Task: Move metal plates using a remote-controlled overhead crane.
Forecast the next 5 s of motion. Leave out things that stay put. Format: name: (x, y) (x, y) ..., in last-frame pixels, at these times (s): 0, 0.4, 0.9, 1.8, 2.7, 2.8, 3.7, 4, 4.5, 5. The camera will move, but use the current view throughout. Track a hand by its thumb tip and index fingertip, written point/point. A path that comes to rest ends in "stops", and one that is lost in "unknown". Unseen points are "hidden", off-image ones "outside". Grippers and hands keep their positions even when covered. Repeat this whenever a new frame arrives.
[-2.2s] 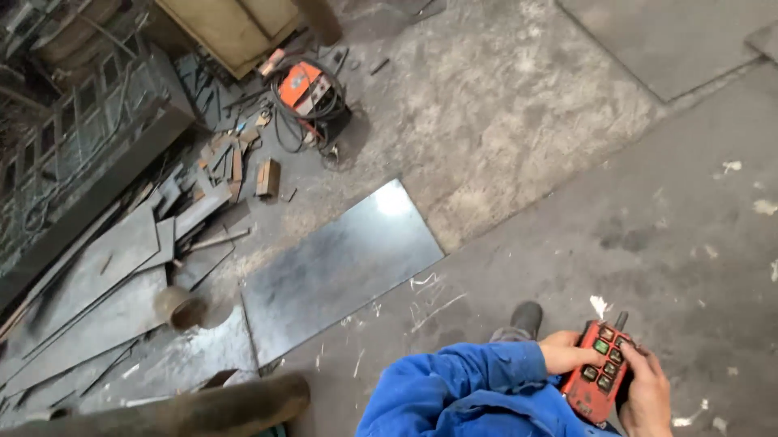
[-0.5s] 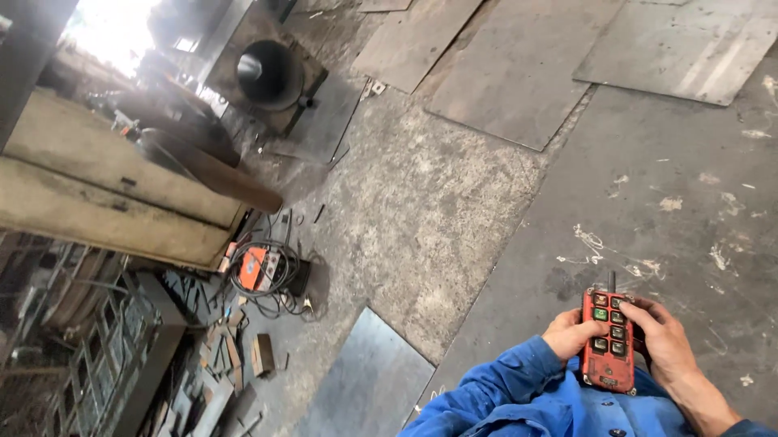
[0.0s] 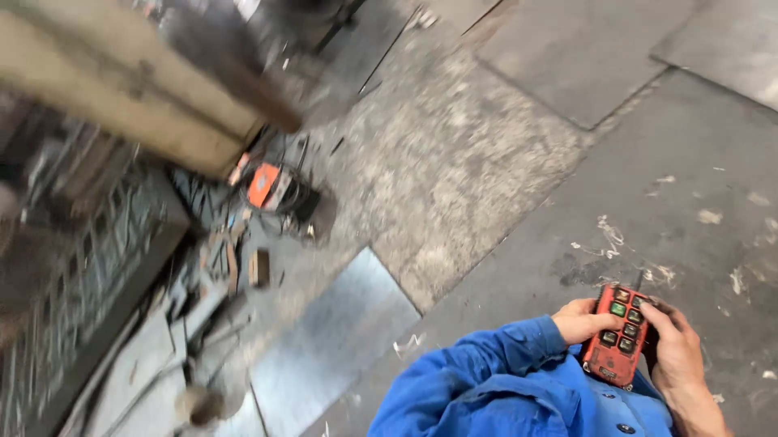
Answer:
red crane remote control: (617, 334) (615, 333) (617, 330) (615, 330) (614, 331) (614, 332) (614, 332) (611, 333) (613, 336) (653, 351)
left hand: (617, 320)/(619, 315) (616, 322)/(615, 318) (617, 318)/(618, 314) (617, 318)/(616, 316) (615, 317)/(617, 315) (616, 319)/(616, 316) (616, 319)/(615, 317) (614, 321)/(621, 318) (612, 323)/(619, 318) (654, 337)/(663, 333)
right hand: (649, 307)/(645, 299) (640, 305)/(637, 299) (642, 302)/(638, 295) (641, 301)/(637, 295) (640, 302)/(636, 295) (640, 301)/(637, 296) (642, 302)/(638, 296) (639, 303)/(632, 297) (647, 309)/(638, 304) (694, 330)/(683, 321)

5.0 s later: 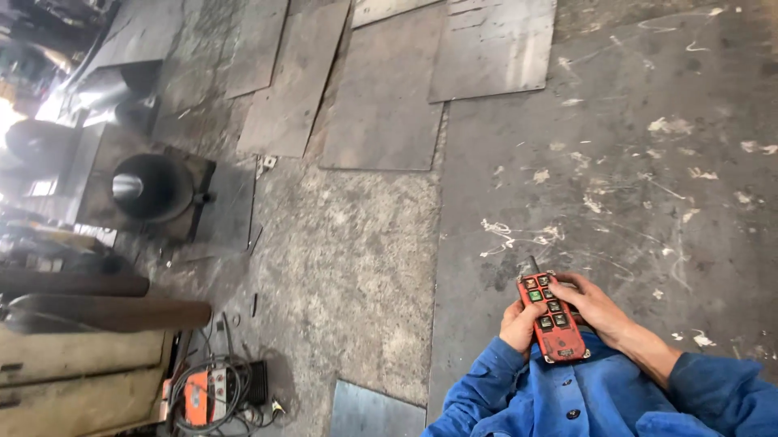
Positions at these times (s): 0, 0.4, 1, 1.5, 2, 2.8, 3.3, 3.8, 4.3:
red crane remote control: (551, 317) (535, 288) (472, 158) (443, 106) (426, 31) outside outside outside outside
left hand: (542, 306)/(547, 297) (523, 280)/(524, 275) (467, 151)/(467, 147) (437, 101)/(436, 100) (417, 21)/(417, 25) outside outside outside outside
right hand: (554, 284)/(551, 279) (551, 284)/(549, 280) (481, 149)/(486, 154) (452, 97)/(454, 111) (435, 22)/(438, 38) outside outside outside outside

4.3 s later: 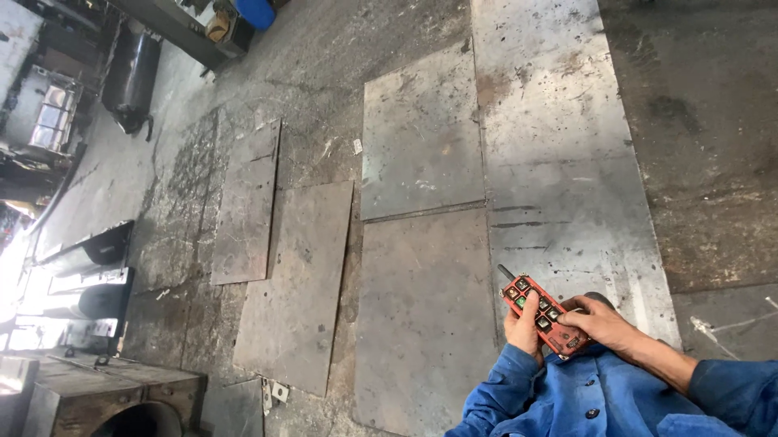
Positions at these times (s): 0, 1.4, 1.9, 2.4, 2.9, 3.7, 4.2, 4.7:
red crane remote control: (545, 317) (544, 278) (534, 264) (474, 181) (462, 146) (473, 75) (460, 25) (441, 23)
left hand: (532, 295)/(535, 295) (527, 258)/(530, 258) (517, 242)/(523, 245) (463, 165)/(467, 165) (450, 133)/(454, 137) (467, 56)/(471, 64) (456, 6)/(459, 11) (435, 6)/(438, 10)
right hand: (562, 317)/(559, 313) (560, 275)/(559, 275) (549, 262)/(551, 262) (486, 178)/(488, 182) (471, 140)/(475, 147) (484, 70)/(487, 80) (468, 21)/(472, 33) (447, 18)/(453, 28)

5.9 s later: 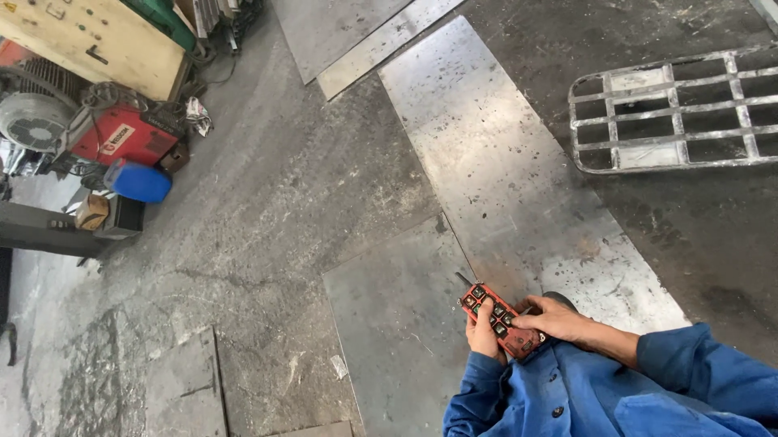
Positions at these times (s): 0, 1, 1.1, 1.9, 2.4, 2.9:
red crane remote control: (502, 322) (507, 318) (507, 316) (506, 295) (501, 295) (433, 345)
rusty welded steel plate structure: hidden hidden hidden hidden outside (242, 109)
left hand: (486, 302)/(485, 297) (496, 297)/(498, 294) (496, 295)/(499, 293) (493, 274)/(497, 273) (487, 276)/(489, 276) (418, 334)/(424, 327)
right hand: (516, 321)/(514, 311) (522, 320)/(523, 312) (523, 318)/(525, 309) (737, 154)/(774, 155) (534, 75)/outside (255, 240)/(272, 172)

